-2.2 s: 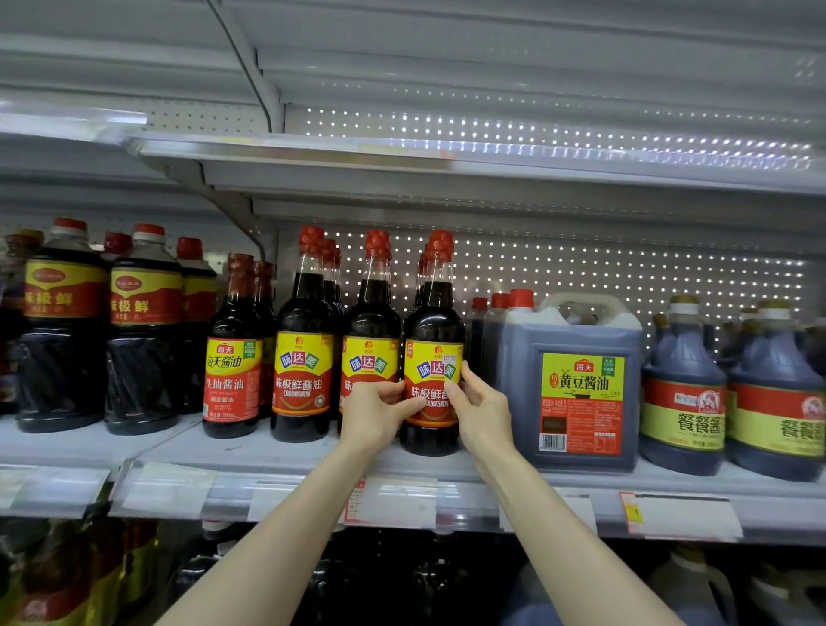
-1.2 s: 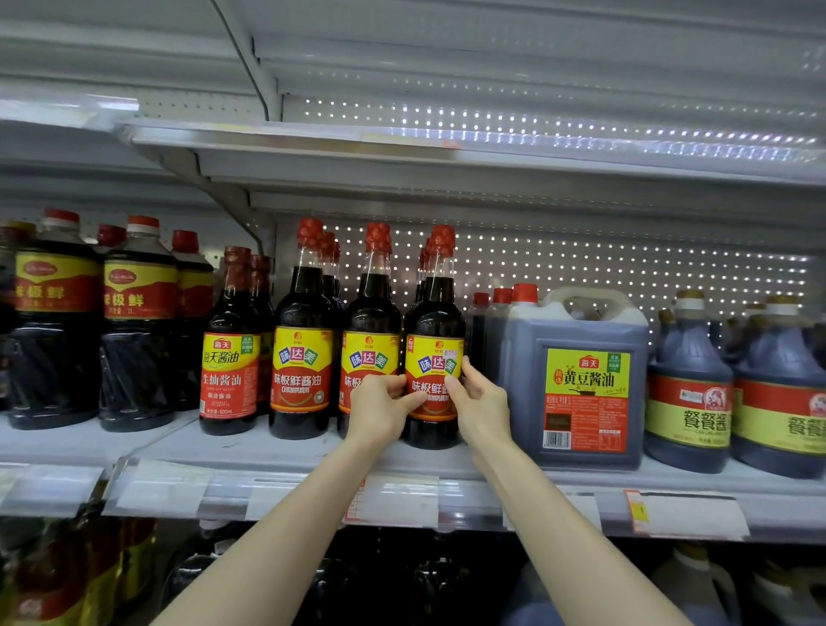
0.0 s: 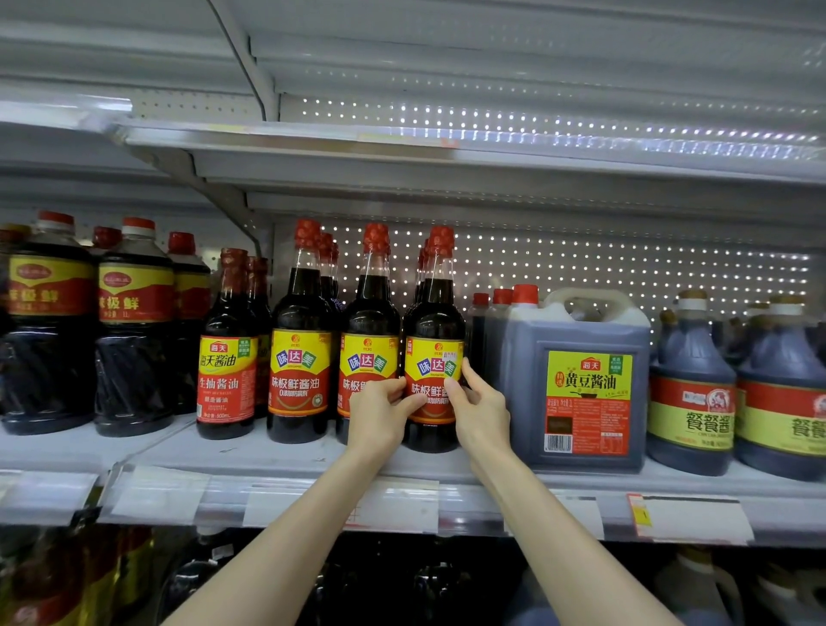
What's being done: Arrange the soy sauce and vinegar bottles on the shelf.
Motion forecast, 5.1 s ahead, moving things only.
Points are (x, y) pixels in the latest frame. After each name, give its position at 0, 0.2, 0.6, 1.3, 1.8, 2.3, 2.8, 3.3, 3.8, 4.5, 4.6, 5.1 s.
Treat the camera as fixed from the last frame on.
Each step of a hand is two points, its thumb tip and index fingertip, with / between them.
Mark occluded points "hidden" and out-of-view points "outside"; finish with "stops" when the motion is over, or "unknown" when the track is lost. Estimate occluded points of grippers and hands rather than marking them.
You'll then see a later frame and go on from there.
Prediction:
square soy sauce jug with red cap: (577, 386) (577, 386) (577, 386) (577, 386) (577, 386) (581, 384) (574, 384) (573, 385) (572, 384) (564, 379) (562, 379) (556, 376)
left hand: (422, 390)/(400, 369) (424, 391)/(400, 369) (422, 390)/(400, 369) (445, 394)/(431, 381) (581, 431)/(522, 392) (570, 415)/(507, 359) (550, 413)/(513, 355) (551, 415)/(507, 357) (547, 415)/(503, 354) (541, 410)/(507, 352) (541, 408)/(504, 352) (537, 404)/(500, 353)
right hand: (448, 376)/(464, 353) (449, 375)/(465, 352) (447, 377)/(463, 355) (488, 394)/(491, 383) (648, 428)/(650, 413) (637, 408)/(650, 363) (624, 408)/(633, 356) (620, 405)/(628, 361) (620, 399)/(624, 364) (603, 393)/(610, 362) (601, 393)/(609, 362) (593, 389)/(602, 362)

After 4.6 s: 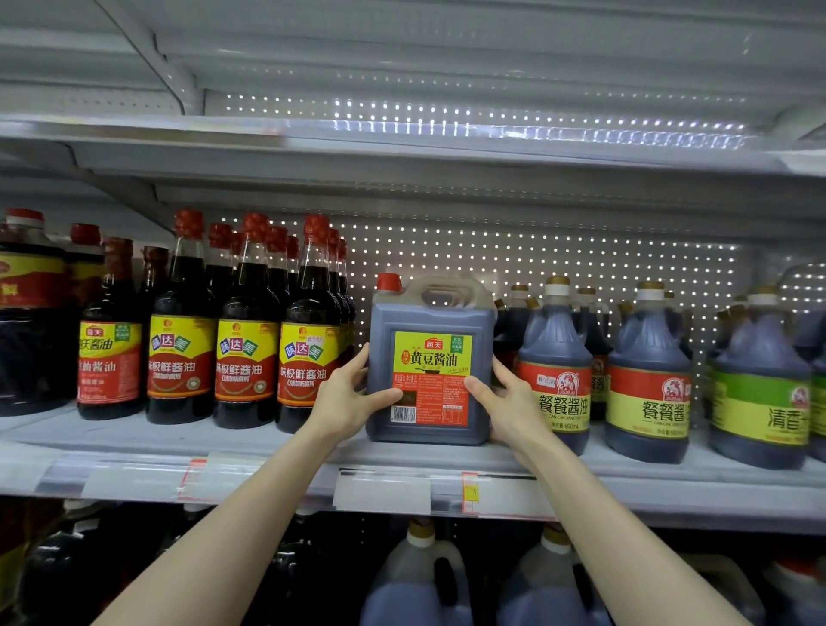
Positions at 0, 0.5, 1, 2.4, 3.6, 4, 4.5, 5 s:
left hand: (399, 390)/(376, 337) (400, 387)/(377, 338) (401, 385)/(384, 340) (398, 381)/(377, 335) (397, 384)/(372, 341) (425, 381)/(407, 360) (549, 409)/(516, 388) (563, 410)/(519, 371)
right hand: (465, 377)/(486, 348) (463, 374)/(485, 348) (462, 373)/(484, 349) (464, 370)/(484, 347) (461, 374)/(482, 351) (543, 391)/(544, 382) (606, 404)/(606, 380) (589, 389)/(592, 356)

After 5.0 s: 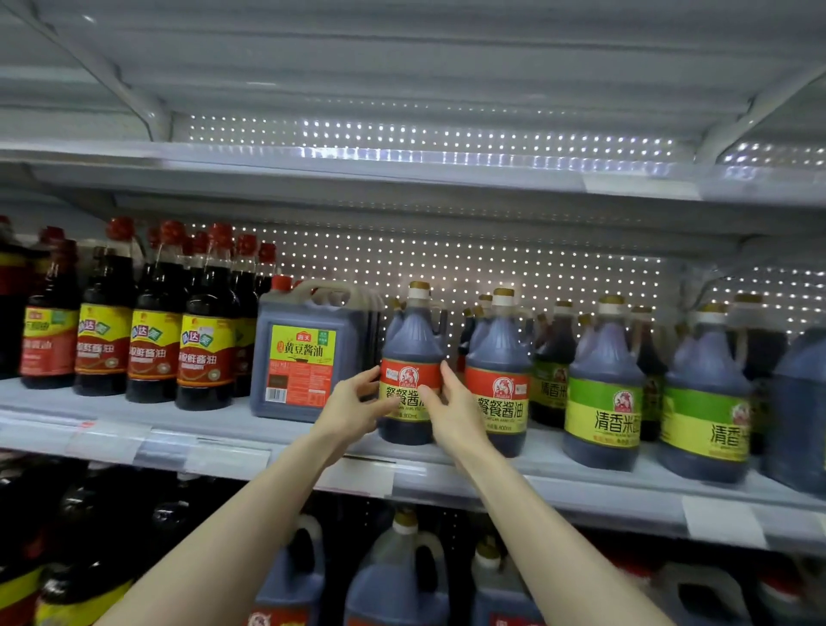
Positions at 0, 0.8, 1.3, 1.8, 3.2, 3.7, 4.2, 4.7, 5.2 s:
left hand: (399, 400)/(379, 365) (398, 401)/(382, 367) (397, 398)/(380, 362) (398, 399)/(382, 363) (398, 399)/(380, 367) (399, 399)/(380, 367) (399, 400)/(381, 367) (401, 375)/(388, 359) (468, 406)/(441, 382)
right hand: (422, 382)/(443, 355) (420, 382)/(443, 358) (421, 382)/(442, 357) (422, 378)/(443, 355) (421, 378)/(444, 355) (423, 379)/(444, 357) (423, 379)/(443, 355) (446, 373)/(458, 357) (514, 397)/(531, 378)

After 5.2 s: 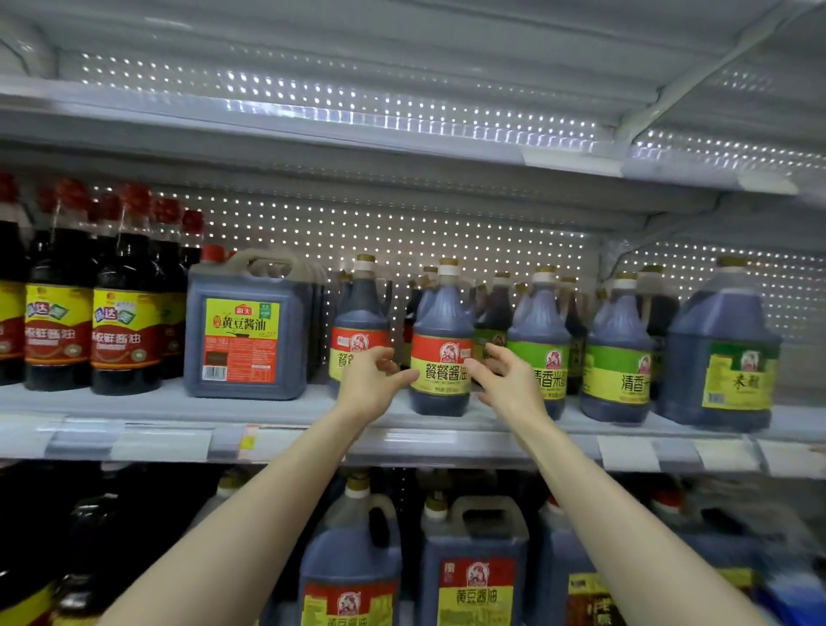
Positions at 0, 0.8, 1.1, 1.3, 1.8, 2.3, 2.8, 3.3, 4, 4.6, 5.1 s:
left hand: (421, 370)/(393, 349) (442, 369)/(420, 346) (442, 368)/(419, 342) (442, 369)/(421, 343) (440, 365)/(419, 341) (439, 364)/(418, 339) (438, 367)/(416, 337) (437, 368)/(414, 338) (435, 369)/(416, 341) (433, 353)/(411, 329) (508, 369)/(484, 347)
right hand: (464, 358)/(478, 341) (462, 358)/(470, 332) (461, 357)/(467, 332) (459, 358)/(467, 333) (453, 356)/(460, 335) (453, 354)/(454, 335) (454, 356)/(454, 337) (453, 355)/(455, 335) (454, 355)/(456, 335) (465, 345)/(472, 325) (558, 358)/(562, 346)

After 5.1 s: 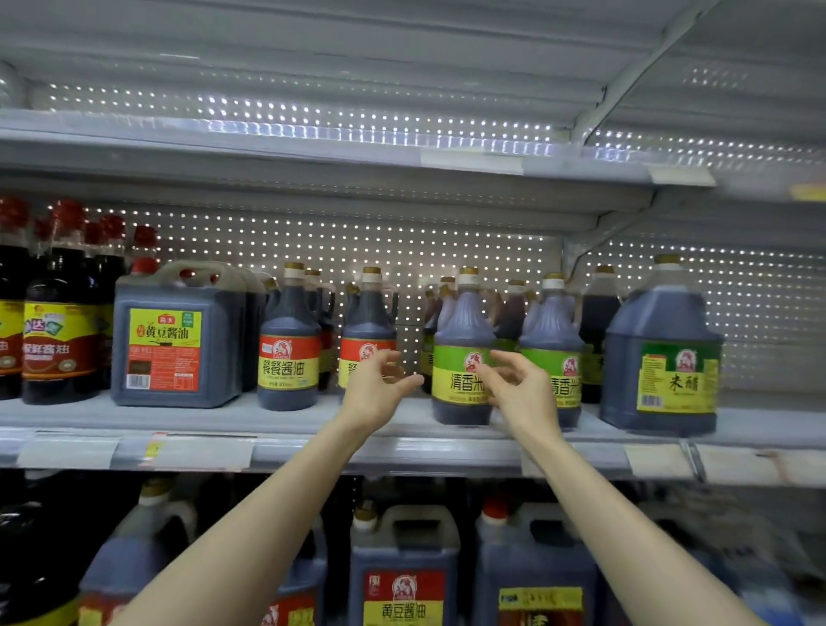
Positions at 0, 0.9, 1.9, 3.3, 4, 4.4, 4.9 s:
left hand: (421, 375)/(402, 354) (462, 383)/(444, 359) (455, 380)/(434, 355) (451, 377)/(433, 352) (450, 371)/(423, 347) (511, 378)/(486, 360) (560, 388)/(523, 359)
right hand: (471, 363)/(482, 351) (477, 368)/(492, 345) (468, 360)/(479, 344) (471, 358)/(484, 341) (478, 354)/(489, 338) (550, 361)/(551, 359) (576, 368)/(581, 350)

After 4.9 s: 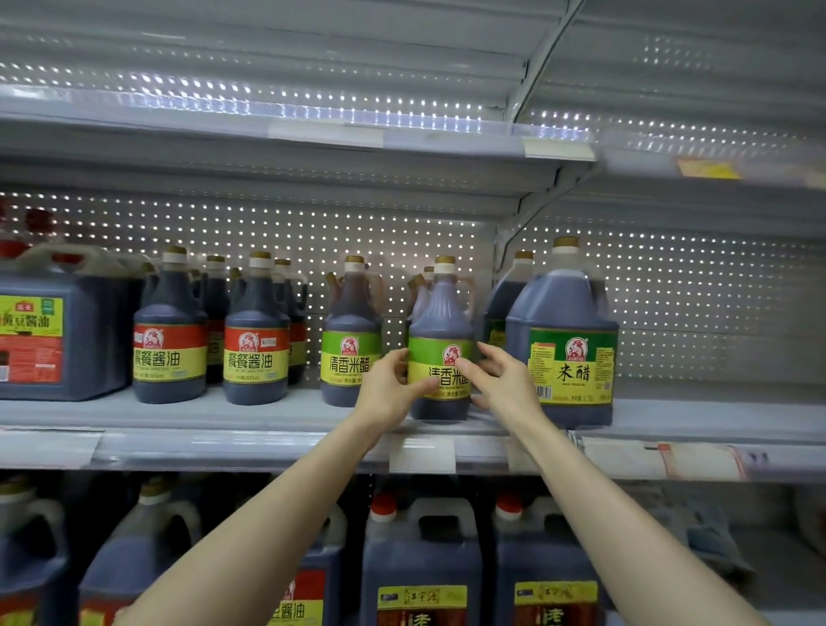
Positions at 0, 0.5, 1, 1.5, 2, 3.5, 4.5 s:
right hand: (454, 358)/(471, 339) (454, 354)/(468, 333) (450, 354)/(466, 335) (448, 354)/(460, 338) (449, 352)/(458, 338) (444, 354)/(453, 340) (443, 354)/(444, 345)

